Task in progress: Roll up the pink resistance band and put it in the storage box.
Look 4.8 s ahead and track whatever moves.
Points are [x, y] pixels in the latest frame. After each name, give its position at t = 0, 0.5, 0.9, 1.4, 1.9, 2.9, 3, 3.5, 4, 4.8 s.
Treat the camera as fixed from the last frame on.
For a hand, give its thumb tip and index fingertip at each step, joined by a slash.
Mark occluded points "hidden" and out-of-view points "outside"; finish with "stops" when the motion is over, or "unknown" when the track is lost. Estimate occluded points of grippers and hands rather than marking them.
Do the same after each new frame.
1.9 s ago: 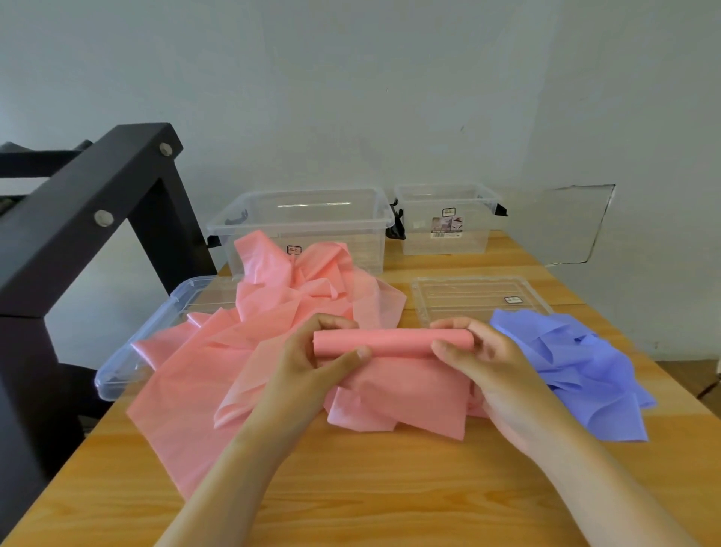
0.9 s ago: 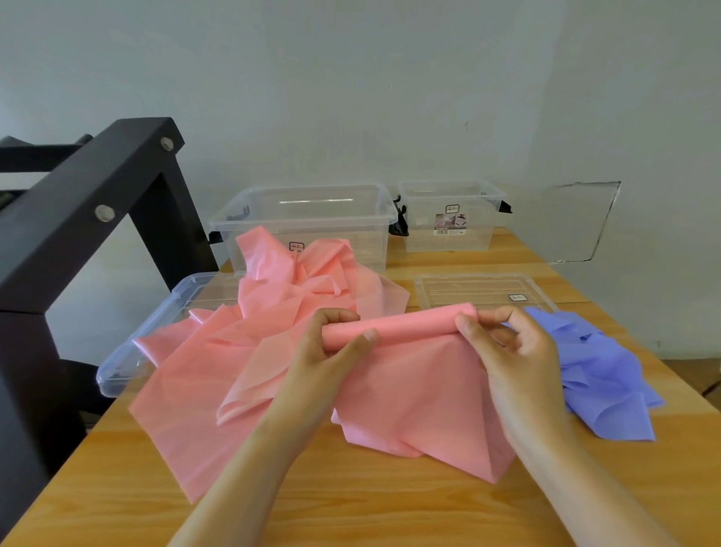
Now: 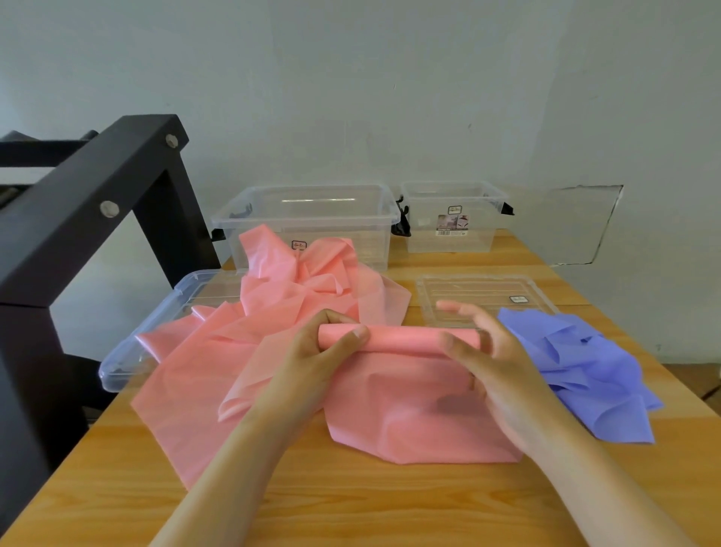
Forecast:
pink resistance band: [403, 370] [406, 371] [412, 367] [408, 365] [413, 365] [413, 360] [405, 358] [406, 352] [401, 341] [399, 264]
left hand: [373, 325]/[361, 338] [365, 328]/[364, 332] [372, 339]/[369, 332] [371, 344]/[366, 323] [382, 338]/[373, 321] [377, 339]/[376, 331] [381, 348]/[369, 326] [374, 341]/[370, 329] [364, 340]/[361, 332] [334, 247]/[345, 240]
right hand: [436, 338]/[431, 304] [421, 359]/[429, 329] [433, 348]/[440, 324] [440, 341]/[436, 324] [438, 343]/[440, 337] [440, 343]/[450, 314] [442, 343]/[439, 321] [436, 345]/[442, 336] [437, 345]/[442, 321] [465, 260]/[492, 239]

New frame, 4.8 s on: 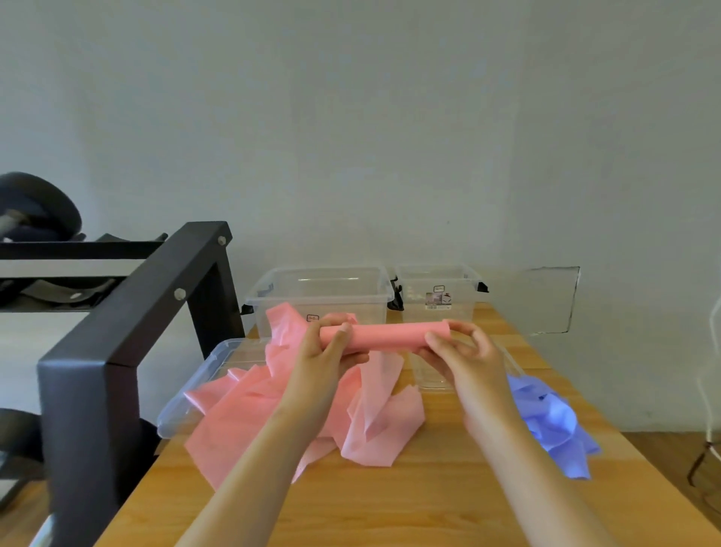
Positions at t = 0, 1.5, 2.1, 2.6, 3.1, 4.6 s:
pink resistance band: [385, 336] [318, 285] [313, 301] [315, 304] [309, 306] [304, 305]
left hand: [345, 325]/[351, 320] [294, 282]/[294, 284] [289, 293]/[291, 290] [288, 297]/[288, 300] [291, 293]/[284, 297] [289, 303]/[291, 298]
right hand: [427, 334]/[443, 320] [339, 288]/[340, 287] [335, 300]/[337, 300] [337, 304]/[337, 305] [333, 304]/[332, 304] [334, 303]/[326, 304]

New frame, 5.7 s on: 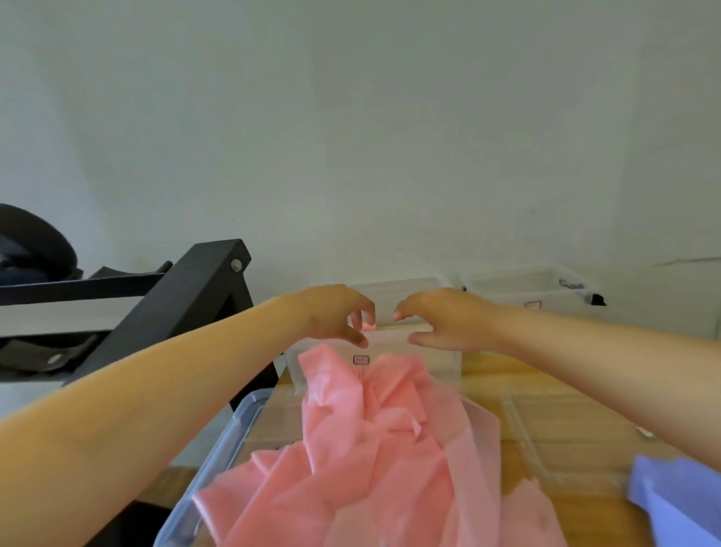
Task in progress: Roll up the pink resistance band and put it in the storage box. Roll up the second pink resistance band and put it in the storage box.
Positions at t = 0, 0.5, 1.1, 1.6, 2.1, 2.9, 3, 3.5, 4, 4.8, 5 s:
light pink resistance band: [484, 479] [484, 479] [475, 517] [506, 520] [537, 538] outside outside outside outside outside outside
left hand: [368, 344]/[373, 325] [401, 463]/[403, 439] [445, 492]/[440, 471] [491, 526]/outside outside outside/[505, 491] outside/[527, 491] outside outside/[501, 508] [463, 499]/[515, 538] [481, 495]/outside
right hand: [407, 332]/[389, 312] [431, 447]/[420, 424] [462, 508]/[479, 508] [565, 513]/[516, 507] [581, 515]/[526, 524] outside outside outside outside [642, 539]/[585, 507] [622, 541]/[571, 528]

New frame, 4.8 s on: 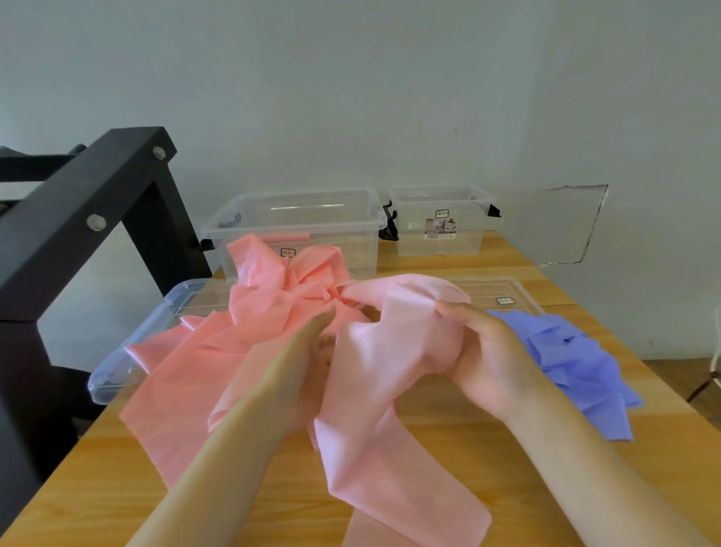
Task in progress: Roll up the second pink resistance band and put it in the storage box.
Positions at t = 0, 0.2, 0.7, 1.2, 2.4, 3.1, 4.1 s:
light pink resistance band: [383, 378] [402, 394] [410, 370] [408, 220] [391, 384] [386, 366] [396, 386]
left hand: [341, 313]/[374, 333] [347, 296]/[406, 341] [346, 284]/[360, 289] outside/[386, 2] [377, 368]/[354, 377] [344, 372]/[352, 348] [321, 304]/[346, 299]
right hand: [438, 305]/[409, 292] [428, 310]/[395, 301] [417, 305]/[398, 306] [427, 114]/[416, 132] [386, 342]/[395, 327] [433, 295]/[418, 313] [416, 308]/[397, 327]

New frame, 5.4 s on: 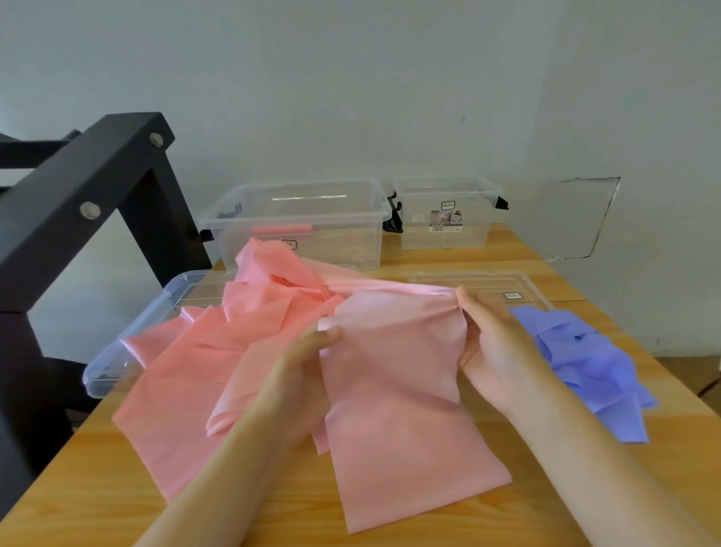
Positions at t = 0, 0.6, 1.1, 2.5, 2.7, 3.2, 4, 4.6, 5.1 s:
light pink resistance band: [400, 383] [392, 396] [400, 411] [399, 392] [397, 378] [437, 326] [408, 406] [421, 400] [406, 388]
left hand: [356, 342]/[367, 336] [360, 334]/[374, 329] [400, 354]/[394, 357] [346, 302]/[362, 311] [350, 278]/[362, 293] [429, 186]/[427, 230] [380, 363]/[390, 381] [376, 319]/[426, 355] [342, 299]/[331, 312]
right hand: [452, 288]/[435, 293] [380, 324]/[394, 337] [381, 336]/[386, 340] [414, 295]/[415, 321] [423, 275]/[424, 307] [505, 237]/[478, 268] [388, 333]/[399, 293] [435, 304]/[419, 313] [452, 301]/[432, 303]

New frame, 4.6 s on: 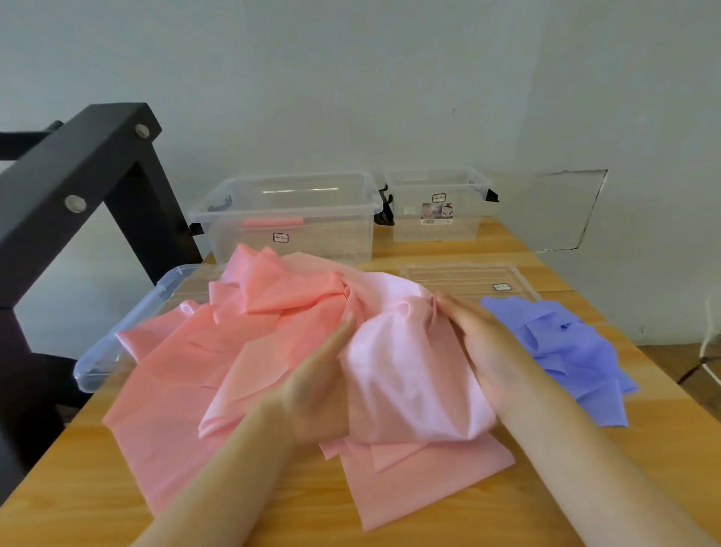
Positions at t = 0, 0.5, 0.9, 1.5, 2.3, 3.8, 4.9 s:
light pink resistance band: [411, 389] [396, 378] [390, 388] [397, 384] [445, 355] [423, 225] [384, 399]
left hand: [366, 310]/[416, 346] [332, 291]/[322, 304] [342, 339]/[325, 342] [369, 302]/[399, 316] [453, 209]/[437, 226] [332, 40]/[309, 23] [371, 305]/[388, 309]
right hand: [425, 296]/[408, 304] [441, 292]/[422, 295] [413, 298]/[380, 319] [431, 280]/[389, 298] [484, 244]/[441, 235] [471, 97]/[459, 83] [415, 368]/[379, 344]

